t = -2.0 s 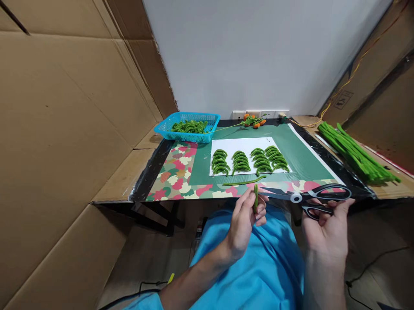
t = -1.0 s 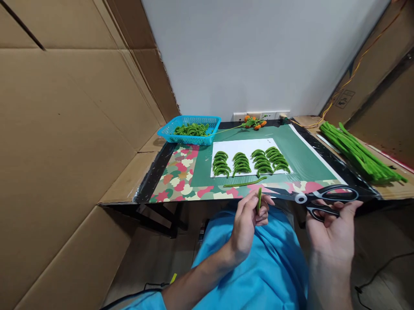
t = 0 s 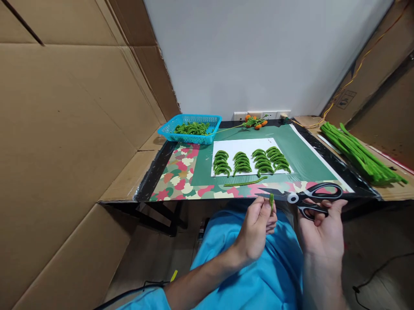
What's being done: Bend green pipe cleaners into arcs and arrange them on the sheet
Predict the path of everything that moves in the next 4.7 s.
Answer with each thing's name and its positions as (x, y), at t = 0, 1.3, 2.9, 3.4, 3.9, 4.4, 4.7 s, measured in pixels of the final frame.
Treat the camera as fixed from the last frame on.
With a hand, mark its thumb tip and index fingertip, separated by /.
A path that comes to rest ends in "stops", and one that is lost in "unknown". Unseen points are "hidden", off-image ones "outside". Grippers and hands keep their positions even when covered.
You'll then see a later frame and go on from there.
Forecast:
black and white scissors: (299, 199) (283, 197) (254, 209) (264, 220) (262, 219) (259, 218) (258, 218)
short green pipe cleaner: (272, 204) (256, 198) (233, 188) (245, 188) (247, 196) (247, 194) (244, 194)
left hand: (273, 200)/(274, 214) (269, 196)/(267, 192) (250, 186)/(248, 193) (244, 188)/(243, 185) (245, 191)/(249, 193) (247, 194)/(248, 193) (242, 193)/(246, 193)
right hand: (347, 195)/(328, 206) (317, 188)/(306, 199) (276, 237)/(245, 200) (300, 238)/(244, 205) unknown

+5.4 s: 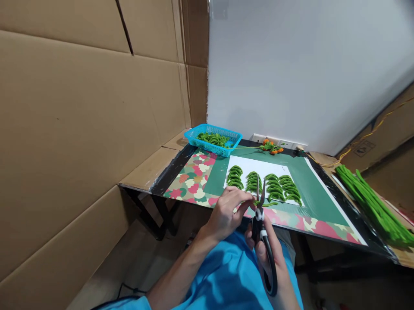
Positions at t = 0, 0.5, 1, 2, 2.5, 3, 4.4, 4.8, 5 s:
black and white scissors: (261, 224) (276, 218) (280, 219) (273, 223) (271, 224) (268, 223) (271, 225) (267, 225) (265, 225)
left hand: (252, 202)/(256, 201) (254, 203)/(256, 203) (248, 199)/(253, 203) (244, 200)/(255, 204) (245, 199)/(255, 205) (243, 197)/(253, 202) (246, 199)/(259, 202) stops
right hand: (258, 240)/(253, 212) (288, 225)/(263, 209) (308, 229)/(266, 214) unknown

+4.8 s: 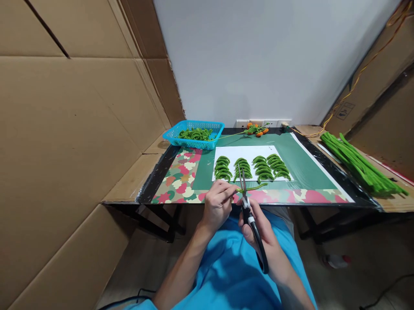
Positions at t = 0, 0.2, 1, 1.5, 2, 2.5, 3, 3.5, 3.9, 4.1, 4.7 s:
black and white scissors: (249, 213) (247, 213) (300, 189) (318, 185) (317, 178) stops
short green pipe cleaner: (239, 190) (238, 191) (232, 175) (230, 178) (232, 178) (231, 174) (235, 181) (242, 186) stops
short green pipe cleaner: hidden hidden (230, 174) (228, 176) (231, 177) (230, 173) (234, 179) (240, 181) stops
left hand: (234, 191)/(243, 189) (235, 191)/(243, 189) (230, 183)/(234, 181) (226, 178)/(231, 187) (229, 180)/(231, 190) (226, 179)/(229, 188) (230, 182)/(230, 193) (233, 185)/(233, 197) (234, 186)/(234, 198) stops
right hand: (242, 225)/(240, 199) (241, 226)/(240, 199) (294, 200)/(307, 183) (322, 191)/(330, 185) (321, 175)/(327, 169) unknown

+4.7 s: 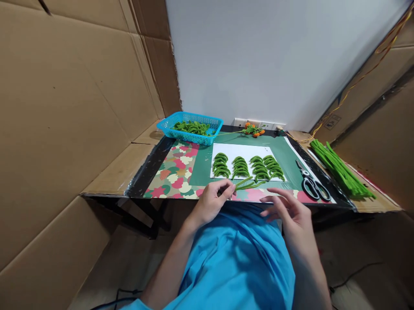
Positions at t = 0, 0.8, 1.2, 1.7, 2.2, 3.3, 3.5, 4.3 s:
short green pipe cleaner: (244, 183) (248, 194) (273, 201) (278, 191) (248, 194) (265, 196) (263, 196) (254, 199)
short green pipe cleaner: (243, 181) (247, 188) (243, 186) (242, 189) (244, 188) stops
left hand: (237, 186)/(234, 197) (242, 192)/(242, 199) (242, 190)/(238, 197) (239, 192)/(239, 189) (241, 190)/(240, 189) (260, 205)/(259, 205) (258, 204)/(258, 204) (253, 197)/(254, 200)
right hand: (274, 197)/(268, 190) (258, 192)/(253, 190) (278, 190)/(276, 192) (272, 190)/(268, 192) (252, 200)/(249, 200) (262, 196)/(261, 186) (261, 196)/(258, 187) (259, 199)/(255, 194)

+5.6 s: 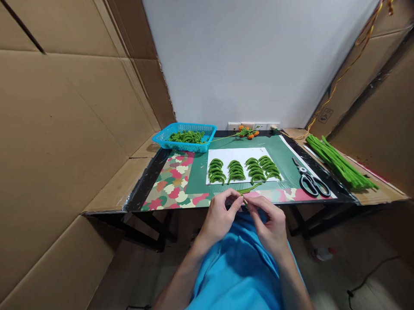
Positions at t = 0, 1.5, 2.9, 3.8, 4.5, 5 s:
right hand: (250, 205)/(243, 199) (248, 209)/(245, 211) (250, 207)/(250, 197) stops

